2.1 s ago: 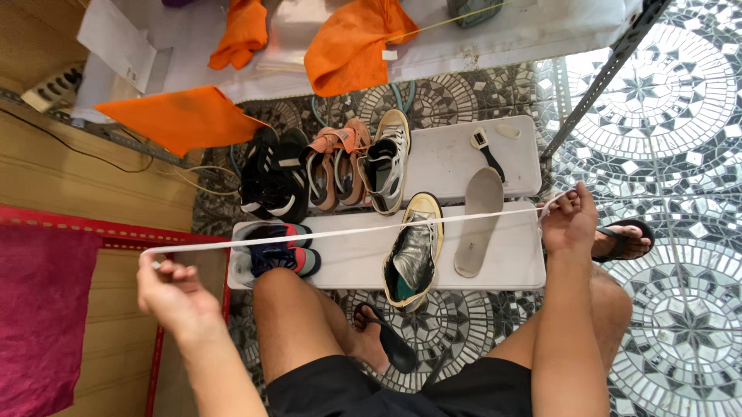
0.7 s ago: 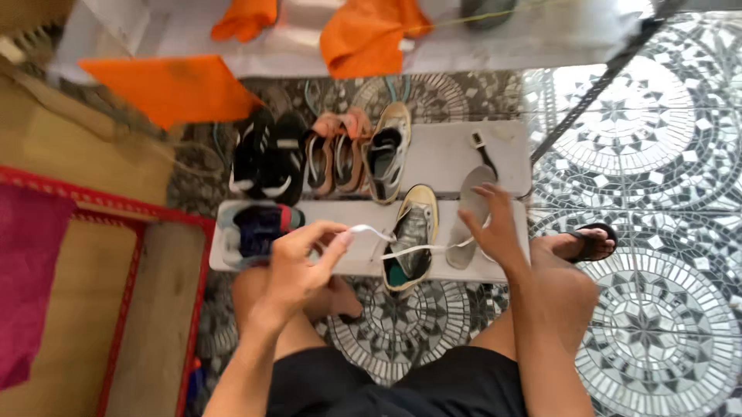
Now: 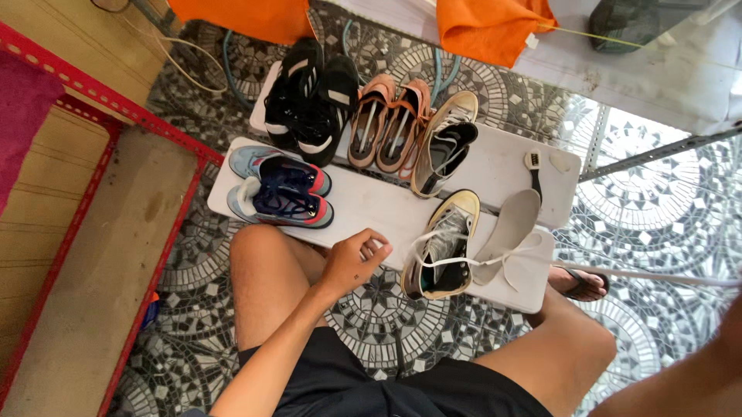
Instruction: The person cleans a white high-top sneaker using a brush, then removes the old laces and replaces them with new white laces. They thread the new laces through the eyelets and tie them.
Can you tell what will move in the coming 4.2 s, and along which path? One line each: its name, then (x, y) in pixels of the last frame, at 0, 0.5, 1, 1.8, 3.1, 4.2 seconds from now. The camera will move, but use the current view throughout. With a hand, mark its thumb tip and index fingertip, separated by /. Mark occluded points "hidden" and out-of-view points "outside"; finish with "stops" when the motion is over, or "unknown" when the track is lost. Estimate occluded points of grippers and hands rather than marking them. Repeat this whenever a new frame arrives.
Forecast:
white shoelace: (493, 259) (488, 266) (527, 235) (493, 256) (490, 254) (506, 232)
left hand: (390, 256)/(389, 252) (402, 258)/(399, 264) (409, 252)/(407, 253) (442, 232)/(440, 226) (444, 228)/(447, 208) (441, 224)/(449, 210)
right hand: (720, 273)/(691, 276) (624, 202)/(609, 192) outside/(739, 160) (463, 209)/(461, 209) (456, 215)/(453, 215) (436, 285)/(441, 293)

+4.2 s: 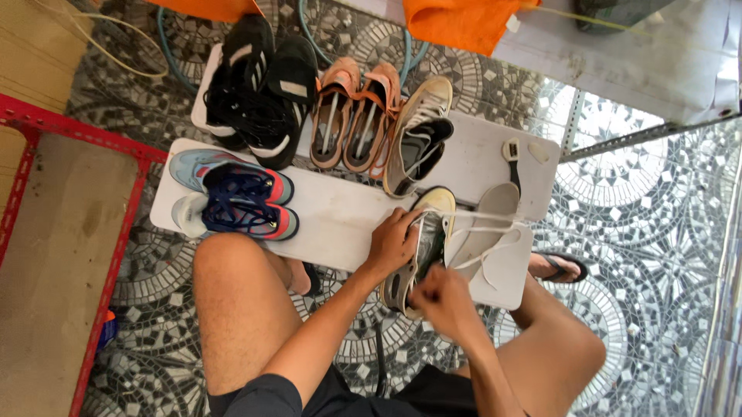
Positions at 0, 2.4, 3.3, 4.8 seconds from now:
white shoelace: (485, 237) (449, 216) (511, 217) (495, 215)
left hand: (415, 229)/(424, 213) (422, 233)/(426, 214) (438, 227)/(436, 225) (442, 237)/(442, 227)
right hand: (412, 298)/(418, 306) outside (466, 227)/(461, 227) (459, 226)/(455, 224)

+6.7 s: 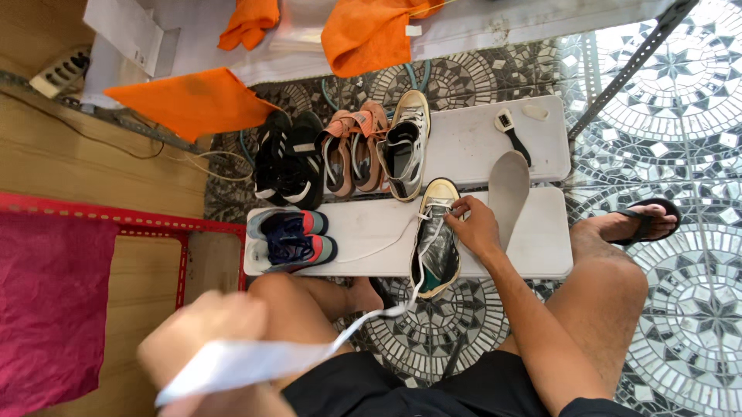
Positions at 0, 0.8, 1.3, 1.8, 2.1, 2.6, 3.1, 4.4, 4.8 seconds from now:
white shoelace: (415, 290) (427, 260) (414, 240) (398, 217) (443, 194) (501, 201) (472, 184) (406, 219) (399, 222)
high-top sneaker with green lining: (436, 240) (431, 243) (421, 242) (404, 258) (404, 258) (417, 248) (401, 242) (423, 244) (429, 247)
left hand: (276, 317)/(258, 330) (419, 213)/(421, 211) (409, 204)/(413, 210) (347, 190)/(345, 204) (359, 235)/(350, 244) (407, 249)/(404, 253) (421, 236)/(416, 232) (401, 232)/(398, 243) (396, 231)/(390, 244)
right hand: (446, 223)/(453, 214) (468, 255)/(466, 278) unknown

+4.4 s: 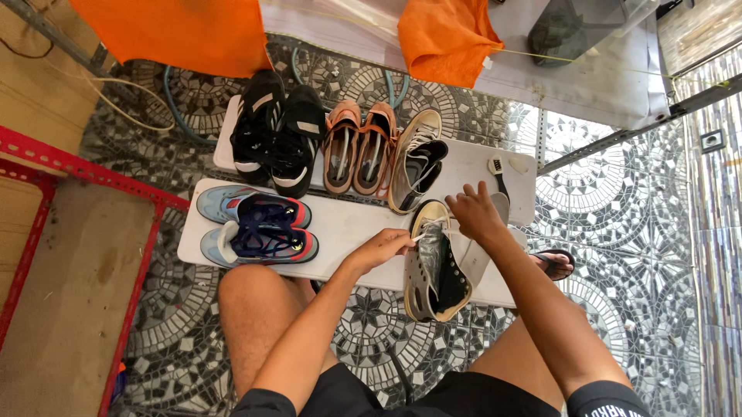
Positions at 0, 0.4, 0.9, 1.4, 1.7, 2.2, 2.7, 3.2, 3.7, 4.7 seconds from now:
white shoelace: (422, 235) (423, 238) (407, 250) (387, 244) (390, 250) (426, 232) (476, 259) (544, 267) (594, 289) (432, 266)
left hand: (414, 247)/(407, 258) (417, 247)/(406, 258) (399, 267)/(379, 277) (340, 261)/(317, 268) (344, 267)/(318, 272) (369, 216)/(386, 222) (477, 167)/(495, 155) (636, 141)/(608, 139) (716, 165)/(680, 163) (367, 252)/(353, 245)
right hand: (463, 226)/(453, 209) (451, 228)/(433, 215) (457, 234)/(433, 214) (454, 234)/(435, 209) (450, 240)/(441, 207) (467, 261)/(464, 257) (552, 232)/(548, 244) (697, 201)/(682, 218) outside (480, 260)/(490, 250)

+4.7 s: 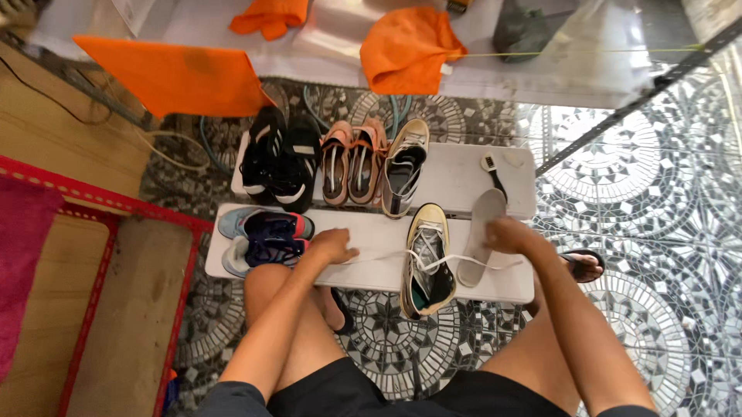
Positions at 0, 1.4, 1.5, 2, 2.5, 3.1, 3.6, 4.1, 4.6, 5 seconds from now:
white shoelace: (427, 262) (434, 256) (434, 257) (430, 251) (415, 242) (406, 224) (428, 210) (459, 237) (434, 255) (442, 247)
left hand: (362, 253)/(352, 249) (417, 230)/(420, 224) (414, 230)/(416, 226) (407, 225)/(410, 236) (386, 214)/(382, 232) (358, 196)/(357, 219) (456, 120)/(458, 133) (499, 142)/(523, 120) (367, 239)/(361, 226) (417, 242)/(414, 236)
right hand: (474, 253)/(486, 243) (435, 227)/(437, 231) (436, 224)/(437, 228) (429, 218)/(435, 229) (429, 216)/(437, 231) (452, 246)/(461, 269) (495, 169)/(510, 197) (506, 181)/(504, 202) (520, 211)/(523, 216) (441, 229)/(438, 226)

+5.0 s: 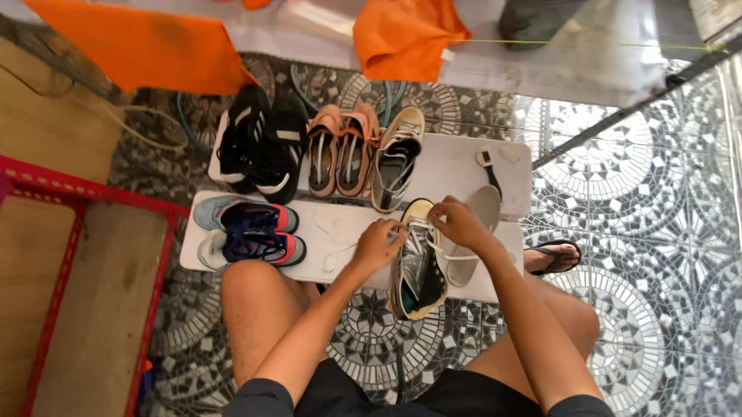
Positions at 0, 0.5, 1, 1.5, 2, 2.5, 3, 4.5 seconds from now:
white shoelace: (434, 247) (410, 233) (428, 243) (409, 236) (445, 230) (501, 295) (525, 323) (412, 248)
left hand: (409, 241)/(405, 234) (410, 246)/(408, 243) (411, 246)/(406, 244) (411, 245)/(406, 245) (418, 216)/(398, 234) (518, 178)/(511, 206) (576, 207)/(622, 187) (407, 257)/(410, 232)
right hand: (434, 228)/(431, 225) (417, 233)/(416, 231) (430, 223)/(431, 219) (438, 260)/(447, 277) (488, 210)/(499, 235) (583, 191)/(570, 202) (617, 224)/(622, 208) (423, 232)/(427, 232)

